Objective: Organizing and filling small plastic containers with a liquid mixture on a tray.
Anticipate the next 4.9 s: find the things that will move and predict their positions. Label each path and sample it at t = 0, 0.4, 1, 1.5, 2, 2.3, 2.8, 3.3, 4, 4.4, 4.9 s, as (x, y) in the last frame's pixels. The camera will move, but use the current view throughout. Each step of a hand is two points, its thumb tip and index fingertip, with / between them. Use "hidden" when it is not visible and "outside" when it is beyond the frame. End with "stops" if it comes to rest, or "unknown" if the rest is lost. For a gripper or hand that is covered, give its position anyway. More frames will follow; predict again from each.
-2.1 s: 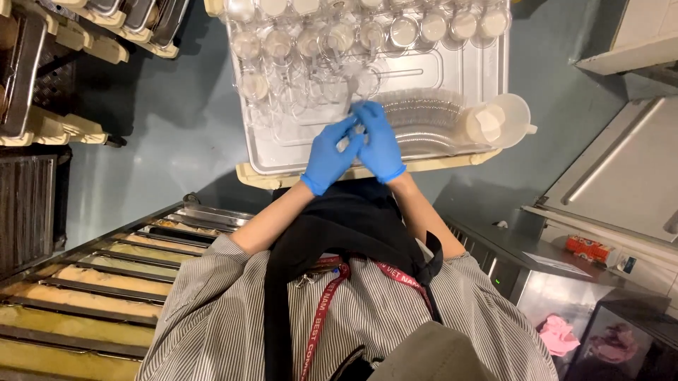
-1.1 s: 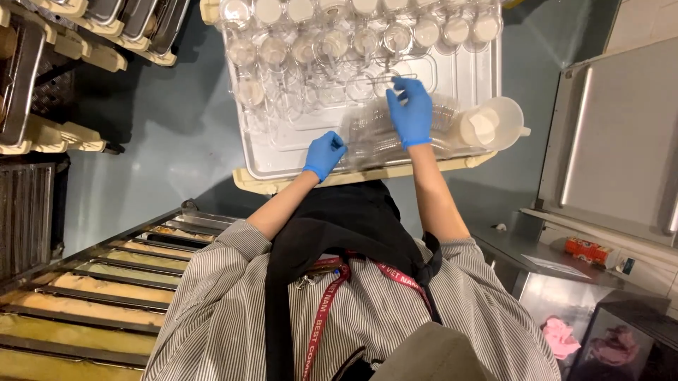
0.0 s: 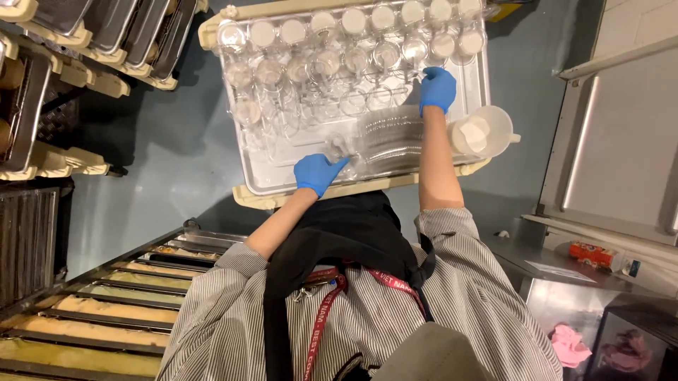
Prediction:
translucent plastic measuring jug: (482, 133) (482, 133) (482, 133) (482, 133) (482, 133) (482, 133) (482, 133) (482, 133) (482, 133) (477, 132) (526, 109)
small clear lidded plastic cup: hidden hidden (342, 143) (386, 124) (452, 89) (449, 90) (433, 88) stops
small clear lidded plastic cup: hidden hidden hidden hidden hidden hidden (396, 133) (464, 93) (462, 80) stops
small clear lidded plastic cup: hidden hidden hidden hidden hidden hidden (474, 154) (424, 159) (376, 167) (355, 170) (361, 165)
left hand: (347, 159)/(327, 170) (334, 163)/(328, 165) (337, 156)/(337, 138) (357, 147)/(362, 124) (352, 150)/(353, 138) (356, 146)/(362, 133) (399, 126)/(403, 114) (361, 137)/(371, 133) (347, 147)/(354, 148) (342, 151)/(347, 155) (339, 153)/(345, 158)
right hand: (429, 75)/(427, 68) (384, 97)/(388, 94) (348, 141)/(349, 133) (404, 123)/(407, 116) (461, 71)/(465, 68) (458, 75)/(459, 72) (434, 134)/(431, 113) (501, 64)/(503, 58) (525, 91)/(515, 96) (517, 125)/(506, 136) (576, 100)/(561, 121)

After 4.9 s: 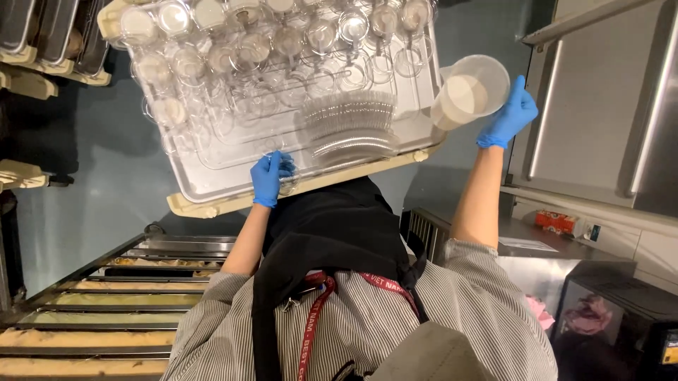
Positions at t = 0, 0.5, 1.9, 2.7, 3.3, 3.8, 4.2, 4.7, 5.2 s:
translucent plastic measuring jug: (470, 91) (471, 68) (470, 72) (469, 72) (469, 73) (476, 61) (491, 57) (491, 58) (449, 66)
small clear lidded plastic cup: (282, 175) (283, 173) (282, 171) (284, 171) (297, 129) stops
left hand: (277, 153)/(287, 157) (278, 153)/(288, 156) (277, 154)/(287, 157) (282, 152)/(275, 153) (363, 120)/(350, 94) (411, 79)/(413, 35) (412, 67)/(411, 34) (425, 60)/(415, 28) (382, 74)/(368, 46)
right hand: (519, 80)/(506, 103) (501, 54)/(505, 76) (485, 52)/(498, 72) (487, 52)/(496, 72) (486, 54)/(497, 76) (507, 52)/(509, 74) (525, 60)/(522, 81) (525, 68)/(520, 90) (479, 70)/(481, 81)

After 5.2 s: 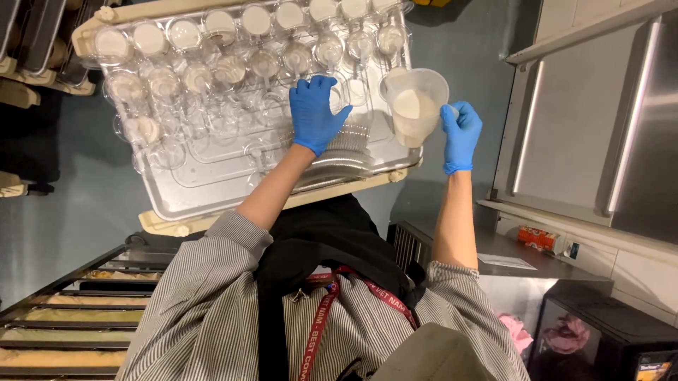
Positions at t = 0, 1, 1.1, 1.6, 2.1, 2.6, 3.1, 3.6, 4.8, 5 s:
translucent plastic measuring jug: (415, 104) (410, 108) (410, 108) (414, 107) (410, 108) (413, 108) (419, 106) (406, 96) (389, 100) (389, 99)
left hand: (350, 108)/(336, 82) (376, 107)/(364, 78) (376, 106)/(364, 78) (378, 103)/(364, 73) (351, 108)/(339, 83) (348, 110)/(326, 86) (343, 106)/(326, 83) (350, 104)/(338, 74) stops
right hand: (445, 107)/(448, 117) (425, 101)/(436, 112) (426, 100)/(438, 111) (429, 98)/(441, 110) (425, 99)/(438, 111) (429, 97)/(441, 110) (445, 98)/(446, 110) (433, 89)/(436, 98) (399, 87)/(410, 88) (399, 88)/(409, 89)

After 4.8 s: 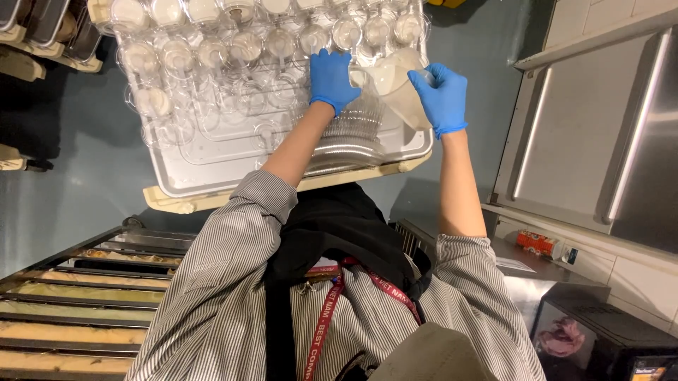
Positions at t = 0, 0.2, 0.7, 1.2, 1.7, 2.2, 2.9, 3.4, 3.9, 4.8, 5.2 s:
translucent plastic measuring jug: (400, 87) (400, 86) (401, 87) (401, 85) (393, 65) (376, 65) (368, 72) (368, 71) (367, 71) (381, 52) (354, 50)
left hand: (358, 88)/(348, 63) (359, 87)/(349, 62) (360, 87)/(349, 61) (358, 83)/(349, 52) (309, 87)/(307, 58) (320, 84)/(313, 56) (318, 84)/(312, 57) (319, 82)/(313, 56) (318, 83)/(314, 55) (319, 79)/(310, 48) (284, 90)/(268, 54)
right hand: (411, 74)/(422, 76) (411, 75)/(421, 78) (411, 74)/(422, 79) (416, 74)/(422, 78) (425, 60)/(425, 65) (391, 53)/(398, 54) (370, 60)/(381, 59) (369, 58)/(383, 57) (369, 59)/(382, 56) (416, 45)/(416, 51) (383, 37)/(386, 42)

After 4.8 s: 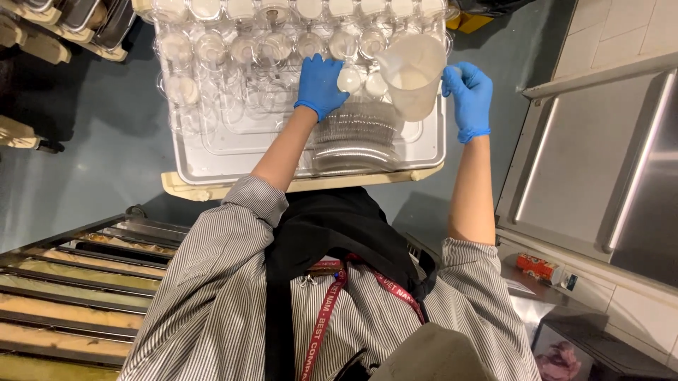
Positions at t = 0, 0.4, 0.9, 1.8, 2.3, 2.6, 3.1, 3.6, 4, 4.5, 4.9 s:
translucent plastic measuring jug: (412, 74) (388, 70) (362, 75) (357, 77) (356, 76) (354, 75) (356, 73) (354, 63) (312, 69) (301, 65) (299, 64)
left hand: (347, 93)/(341, 64) (312, 101)/(301, 66) (317, 96)/(309, 70) (316, 95)/(307, 64) (300, 98)/(281, 59) (283, 101)/(264, 67) stops
right hand: (447, 71)/(445, 76) (417, 60)/(419, 65) (369, 62)/(381, 62) (359, 67)/(374, 65) (357, 64)/(372, 60) (355, 65)/(370, 60) (359, 62)/(373, 59) (372, 48)/(382, 51) (315, 57)/(328, 50) (300, 57)/(316, 51) (300, 57)/(317, 50)

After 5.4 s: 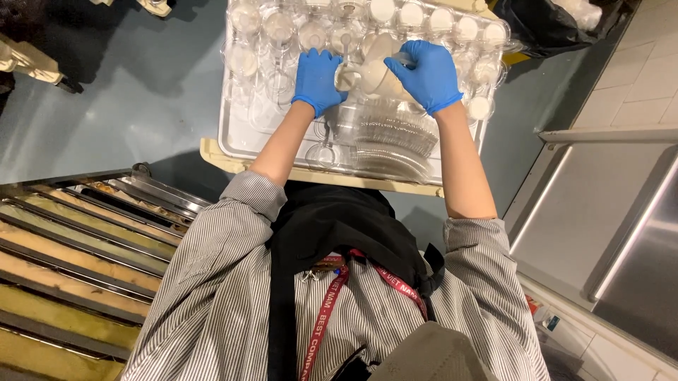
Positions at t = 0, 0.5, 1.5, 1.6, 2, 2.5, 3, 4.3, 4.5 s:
translucent plastic measuring jug: (382, 68) (388, 67) (345, 60) (342, 59) (342, 59) (340, 60) (337, 60) (359, 61) (346, 49)
left hand: (346, 93)/(340, 60) (341, 91)/(331, 50) (310, 88)/(303, 56) (311, 87)/(303, 55) (312, 87)/(304, 57) (298, 86)/(291, 48) (279, 85)/(266, 52) (282, 89)/(271, 53) (284, 86)/(272, 53)
right hand: (386, 62)/(404, 61) (398, 57)/(412, 56) (352, 55)/(367, 53) (346, 57)/(362, 52) (343, 56)/(361, 52) (340, 57)/(357, 54) (337, 60)/(354, 55) (379, 50)/(390, 54) (364, 41)/(376, 41)

